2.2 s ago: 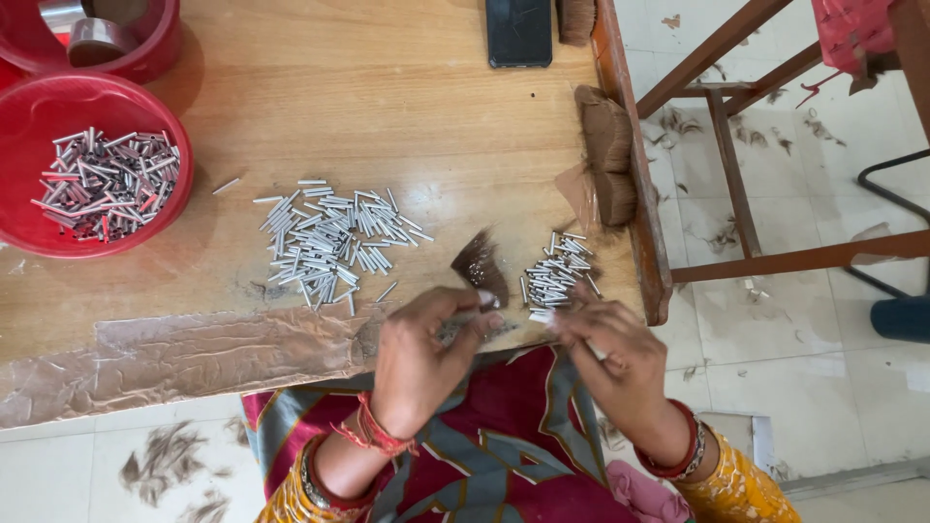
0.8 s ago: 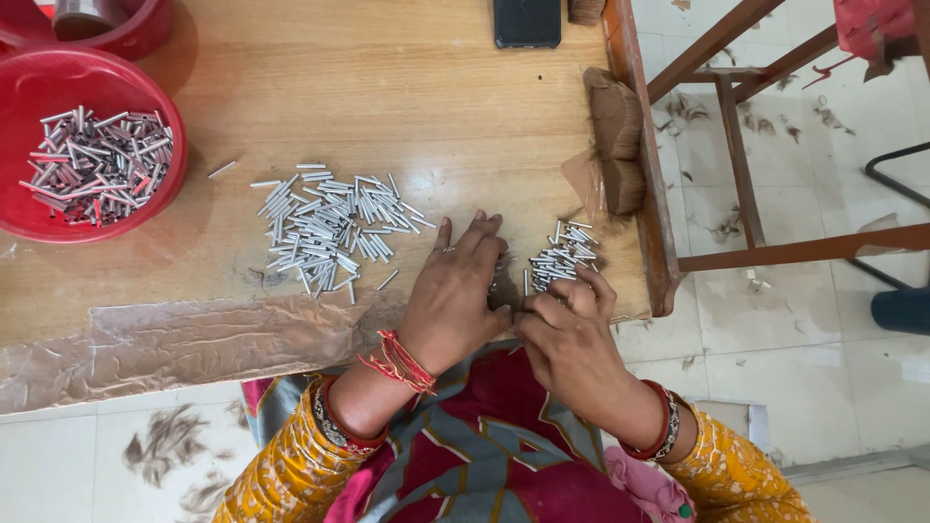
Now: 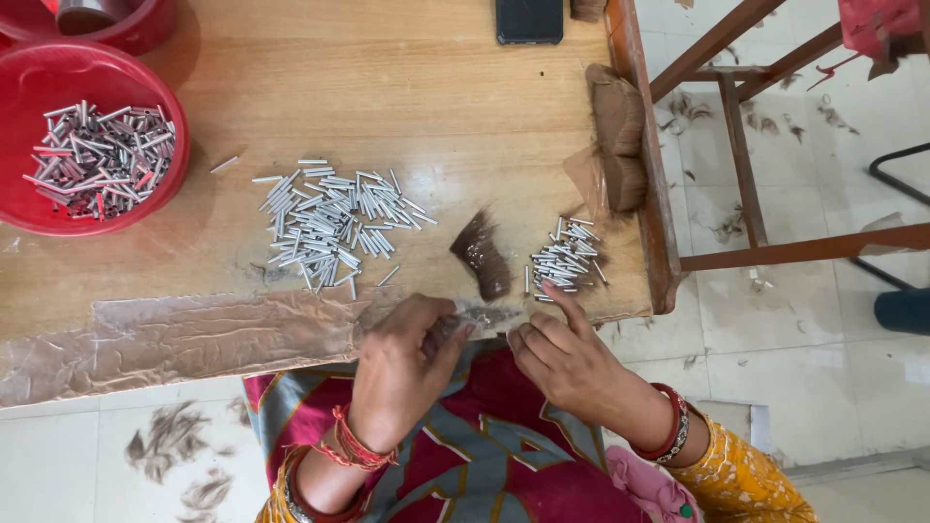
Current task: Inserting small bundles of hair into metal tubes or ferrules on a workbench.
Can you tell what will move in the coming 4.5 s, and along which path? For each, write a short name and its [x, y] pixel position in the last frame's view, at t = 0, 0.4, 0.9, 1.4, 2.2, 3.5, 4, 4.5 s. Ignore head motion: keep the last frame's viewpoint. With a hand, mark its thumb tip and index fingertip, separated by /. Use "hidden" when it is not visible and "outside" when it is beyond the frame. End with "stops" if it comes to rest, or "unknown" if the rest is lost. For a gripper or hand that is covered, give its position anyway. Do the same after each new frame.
small silver metal tube: [389, 276] [389, 276] [389, 276] [437, 312] [516, 372] [516, 368] hidden hidden
small tuft of brown hair: [503, 334] [513, 351] [516, 360] [518, 354] [526, 377] [524, 355] hidden hidden
left hand: [463, 331]/[450, 313] [496, 361]/[500, 358] [506, 370]/[516, 371] [397, 289]/[389, 274] [508, 370]/[504, 354] [504, 365]/[496, 354] [472, 272]/[459, 263] [491, 293]/[492, 275]
right hand: [531, 362]/[516, 334] [530, 377]/[527, 354] [533, 379]/[524, 359] [541, 365]/[529, 349] [533, 385]/[536, 373] [539, 387]/[530, 360] [582, 296]/[576, 271] [551, 327]/[514, 312]

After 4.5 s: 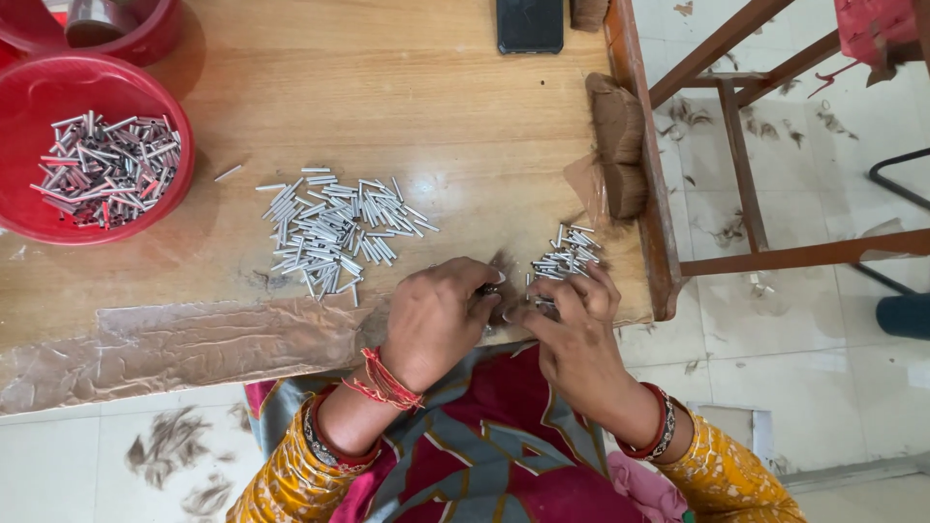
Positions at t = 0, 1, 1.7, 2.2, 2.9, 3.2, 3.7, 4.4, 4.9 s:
small silver metal tube: hidden hidden hidden hidden hidden [411, 293] [520, 375] [505, 356] [513, 365]
small tuft of brown hair: hidden hidden [500, 344] [511, 357] [522, 354] [517, 357] [530, 376] [520, 349] [528, 370]
left hand: [491, 299]/[493, 281] [493, 309]/[500, 246] [473, 348]/[460, 332] [502, 369]/[497, 369] [377, 303]/[375, 294] [408, 306]/[400, 288] [506, 370]/[503, 357] [493, 352]/[488, 344] [494, 364]/[488, 349]
right hand: [551, 333]/[515, 318] [527, 348]/[516, 336] [523, 371]/[516, 346] [525, 386]/[522, 353] [544, 367]/[534, 350] [537, 368]/[527, 354] [538, 390]/[538, 379] [528, 368]/[525, 355] [522, 389]/[527, 347]

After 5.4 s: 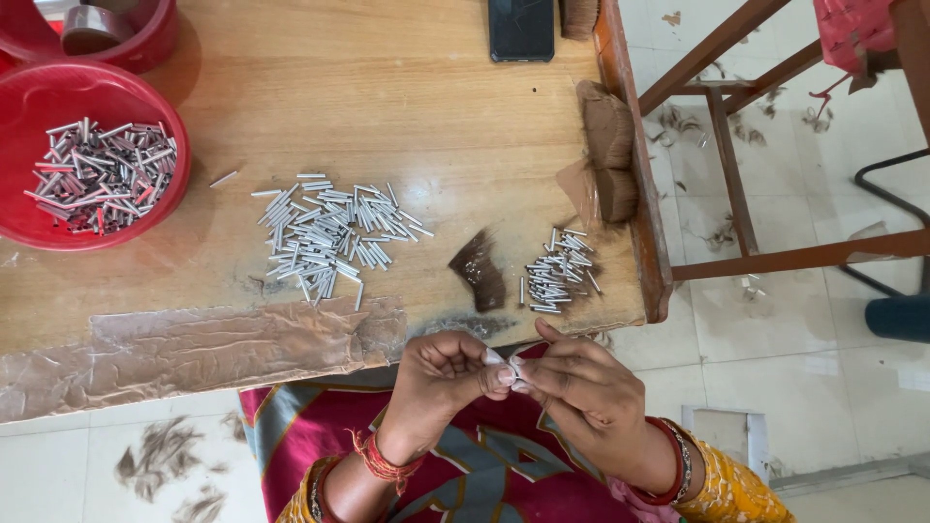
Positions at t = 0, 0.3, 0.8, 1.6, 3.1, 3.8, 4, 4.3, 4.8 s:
small silver metal tube: [359, 296] [359, 296] [359, 296] [359, 296] [359, 296] [458, 340] [491, 355] [514, 378] [510, 372]
small tuft of brown hair: hidden hidden hidden hidden [512, 355] [514, 359] [514, 364] [522, 381] [517, 371]
left hand: [501, 370]/[495, 363] [475, 287]/[461, 265] [488, 301]/[483, 275] [490, 311]/[483, 260] [509, 378]/[506, 381] [388, 305]/[380, 289] [488, 365]/[496, 344] [497, 372]/[493, 357] [495, 362]/[489, 351]
right hand: [530, 389]/[521, 365] [572, 301]/[574, 277] [542, 336]/[512, 326] [522, 348]/[512, 343] [523, 392]/[516, 369] [530, 373]/[520, 357] [532, 380]/[527, 367] [534, 392]/[533, 379] [522, 385]/[520, 366]

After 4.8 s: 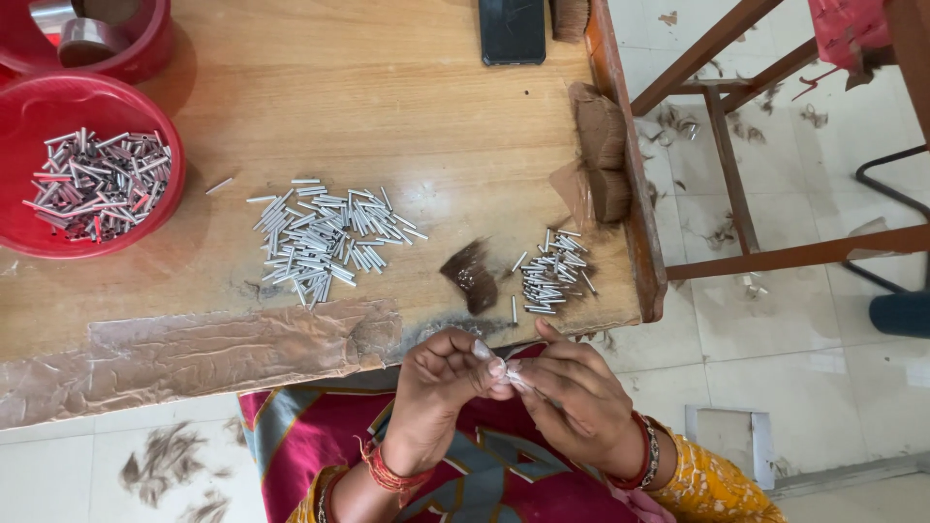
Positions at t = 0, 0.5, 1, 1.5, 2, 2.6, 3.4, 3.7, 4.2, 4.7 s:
small tuft of brown hair: hidden hidden hidden hidden hidden hidden [491, 345] [500, 352] [502, 356] [512, 353]
left hand: [492, 363]/[486, 352] [488, 366]/[485, 354] [491, 369]/[488, 360] [468, 287]/[457, 257] [486, 301]/[482, 269] [495, 328]/[489, 263] [452, 335]/[438, 324] [492, 364]/[482, 353] [501, 370]/[497, 373] [341, 290]/[345, 292]
right hand: [520, 384]/[517, 366] [518, 382]/[513, 355] [523, 390]/[517, 365] [568, 293]/[563, 271] [538, 337]/[504, 325] [517, 345]/[507, 338] [516, 365]/[503, 346] [512, 369]/[510, 357] [520, 380]/[510, 358] [528, 363]/[516, 344]

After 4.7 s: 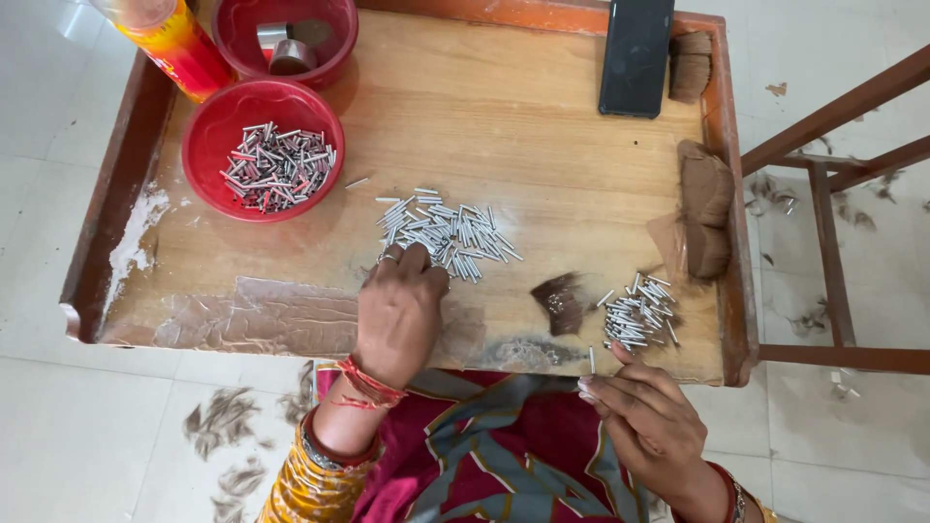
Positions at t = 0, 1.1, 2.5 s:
small silver metal tube: hidden [579, 411] [572, 393]
small tuft of brown hair: [583, 382] [588, 414] [583, 381]
left hand: [434, 292]/[437, 293] [568, 404]/[564, 389] [558, 391]/[551, 378]
right hand: [596, 395]/[590, 374] [589, 421]/[594, 410] [584, 415]/[585, 389]

